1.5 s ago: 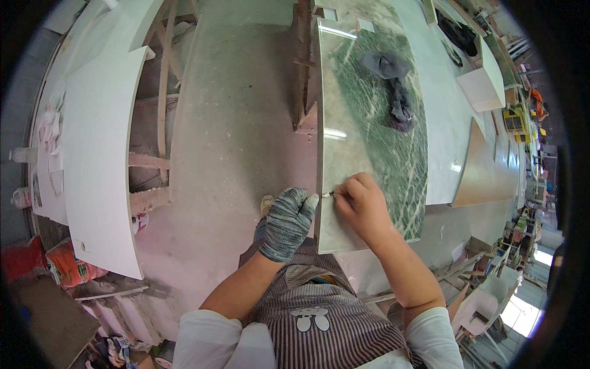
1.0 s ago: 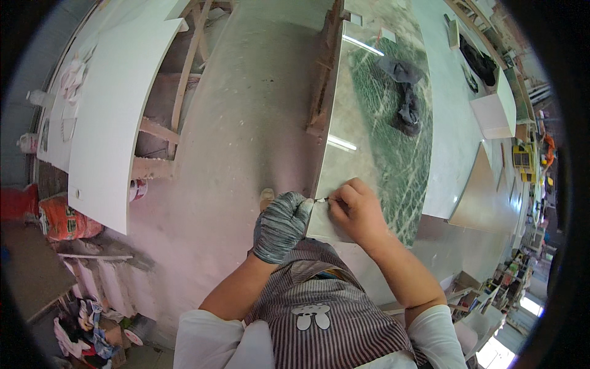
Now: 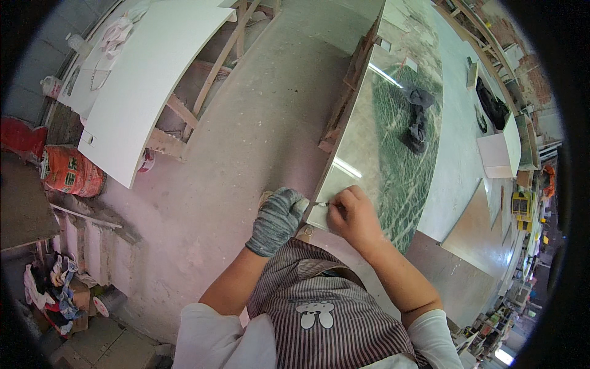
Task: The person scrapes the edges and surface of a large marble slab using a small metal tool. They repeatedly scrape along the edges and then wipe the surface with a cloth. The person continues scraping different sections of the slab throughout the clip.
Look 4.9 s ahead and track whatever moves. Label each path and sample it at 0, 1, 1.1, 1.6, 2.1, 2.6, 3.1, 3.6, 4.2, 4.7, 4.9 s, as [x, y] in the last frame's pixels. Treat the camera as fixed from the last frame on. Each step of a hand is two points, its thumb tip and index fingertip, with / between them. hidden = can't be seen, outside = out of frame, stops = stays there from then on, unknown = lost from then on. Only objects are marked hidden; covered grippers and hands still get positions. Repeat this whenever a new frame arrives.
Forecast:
thin metal scraper blade: [320, 204] [319, 209] [318, 210] [317, 209] [316, 206] [313, 209] [312, 212] stops
left hand: [303, 202]/[299, 199] [308, 227]/[304, 208] [308, 222]/[303, 210] [304, 210]/[297, 212] [302, 210]/[297, 210] [298, 212]/[294, 212] [298, 216]/[294, 218] [296, 216]/[293, 218] [299, 218]/[295, 221] [305, 223]/[300, 228] [302, 222]/[299, 229]

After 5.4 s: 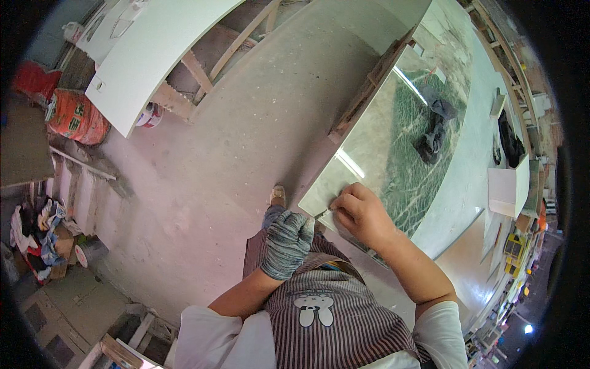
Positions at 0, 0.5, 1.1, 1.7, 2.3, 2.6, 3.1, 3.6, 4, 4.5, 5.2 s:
thin metal scraper blade: [322, 214] [347, 234] [370, 247] [381, 254] [399, 257] [396, 248] [372, 221] [366, 205] [426, 159] [419, 167] [426, 189]
dark gray cloth: [435, 128] [435, 128] [435, 128] [435, 128] [435, 128] [435, 128] [435, 128] [421, 121] [422, 151] [439, 163] [444, 181]
left hand: [307, 218]/[305, 219] [337, 237]/[331, 242] [359, 255]/[352, 256] [370, 263]/[364, 260] [387, 268]/[381, 269] [378, 260]/[374, 256] [361, 240]/[355, 237] [356, 227]/[350, 225] [412, 185]/[401, 187] [413, 183]/[408, 179] [423, 195]/[418, 190]
right hand: [340, 214]/[337, 205] [363, 231]/[362, 225] [383, 245]/[382, 241] [394, 252]/[393, 248] [413, 247]/[409, 246] [412, 239]/[407, 235] [446, 127]/[444, 125] [423, 105]/[426, 111] [422, 131]/[423, 127] [431, 181]/[425, 164] [426, 179]/[425, 169]

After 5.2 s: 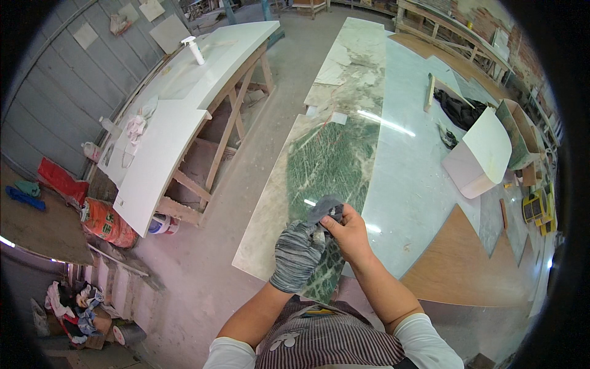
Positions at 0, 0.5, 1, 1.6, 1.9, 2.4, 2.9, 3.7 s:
thin metal scraper blade: [324, 226] [322, 219] [321, 211] [327, 208] [322, 214] [315, 224] [315, 227] [315, 231]
dark gray cloth: [327, 212] [323, 217] [331, 214] [320, 209] [320, 211] [325, 209] [322, 210] [378, 167]
left hand: [320, 231]/[316, 229] [311, 233]/[307, 234] [309, 232]/[306, 236] [317, 229]/[314, 233] [317, 233]/[312, 235] [308, 234]/[306, 238] [310, 235]/[306, 239] [306, 252]/[305, 255]
right hand: [320, 218]/[322, 210] [323, 216]/[320, 211] [330, 206]/[332, 202] [338, 210]/[326, 215] [322, 222]/[319, 217] [326, 215]/[323, 215] [322, 225]/[319, 229] [377, 170]/[372, 176]

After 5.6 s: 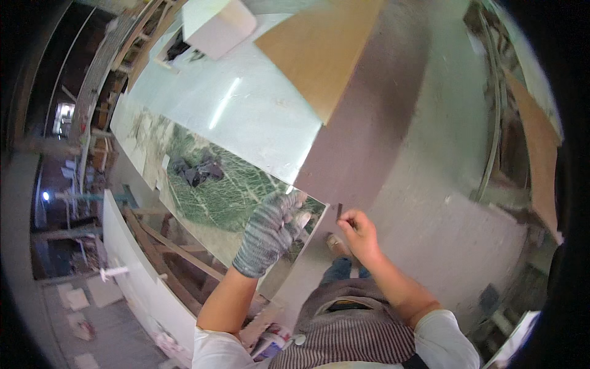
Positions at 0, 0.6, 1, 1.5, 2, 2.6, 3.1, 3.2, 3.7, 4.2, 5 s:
thin metal scraper blade: [339, 213] [321, 202] [321, 199] [317, 208] [307, 226] [292, 253] [281, 272] [279, 275] [273, 287] [274, 290] [279, 288]
left hand: [305, 215]/[302, 197] [318, 198]/[315, 194] [319, 196]/[314, 194] [311, 209]/[305, 206] [294, 232]/[293, 226] [282, 262]/[279, 261] [266, 283]/[267, 280] [265, 286]/[265, 283] [259, 297]/[261, 296] [262, 302]/[263, 301] [271, 298]/[269, 300]
right hand: [342, 223]/[343, 219] [319, 208]/[323, 206] [321, 205]/[324, 204] [320, 210]/[322, 208] [311, 227]/[314, 225] [295, 254]/[299, 252] [286, 272]/[289, 271] [285, 275]/[287, 274] [278, 286]/[280, 284] [282, 287]/[281, 287] [291, 287]/[285, 284]

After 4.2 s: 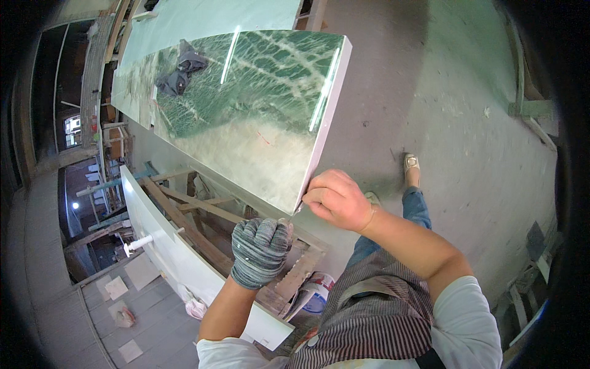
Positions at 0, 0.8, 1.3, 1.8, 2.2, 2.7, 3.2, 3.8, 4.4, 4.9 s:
thin metal scraper blade: [299, 208] [306, 205] [309, 204] [327, 242] [323, 275] [301, 254] [287, 186] [249, 136] [183, 100] [185, 110]
dark gray cloth: [182, 70] [182, 70] [182, 70] [182, 70] [182, 70] [182, 70] [182, 70] [182, 70] [190, 80] [181, 88]
left hand: [285, 230]/[285, 226] [298, 224]/[295, 226] [300, 221]/[297, 224] [312, 255]/[308, 253] [307, 282]/[299, 278] [270, 278]/[259, 265] [220, 203]/[217, 195] [195, 92]/[178, 73] [187, 95]/[192, 93] [186, 111]/[193, 107]
right hand: [311, 203]/[308, 198] [324, 201]/[314, 194] [326, 198]/[316, 193] [348, 234]/[345, 227] [341, 275]/[342, 268] [318, 259]/[317, 253] [306, 209]/[305, 199] [262, 151]/[262, 143] [189, 116]/[188, 107] [192, 121]/[183, 115]

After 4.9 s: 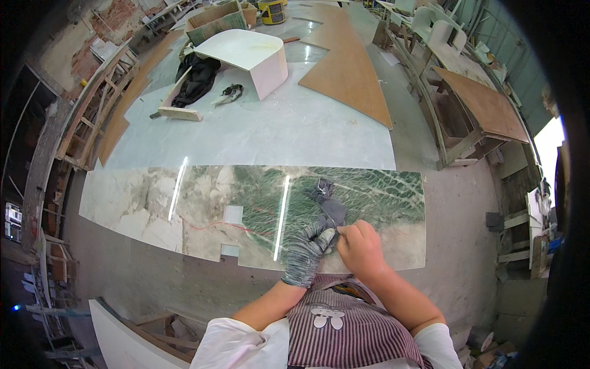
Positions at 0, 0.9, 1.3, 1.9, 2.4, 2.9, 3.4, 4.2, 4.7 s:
thin metal scraper blade: [335, 228] [339, 231] [337, 236] [439, 257] [400, 268] [393, 262] [391, 261] [396, 258] [397, 257]
dark gray cloth: [328, 208] [336, 206] [339, 211] [298, 177] stops
left hand: [330, 230]/[332, 226] [333, 234]/[337, 233] [329, 228]/[332, 220] [255, 206]/[255, 191] [409, 244]/[410, 237] [420, 264]/[418, 250] [422, 249]/[417, 238] [407, 261]/[406, 248] [407, 259]/[408, 249]
right hand: [343, 236]/[342, 230] [342, 240]/[344, 235] [339, 242]/[340, 238] [430, 269]/[432, 267] [395, 270]/[394, 269] [391, 264]/[391, 263] [386, 265]/[385, 260] [388, 260]/[385, 255] [390, 259]/[389, 257]

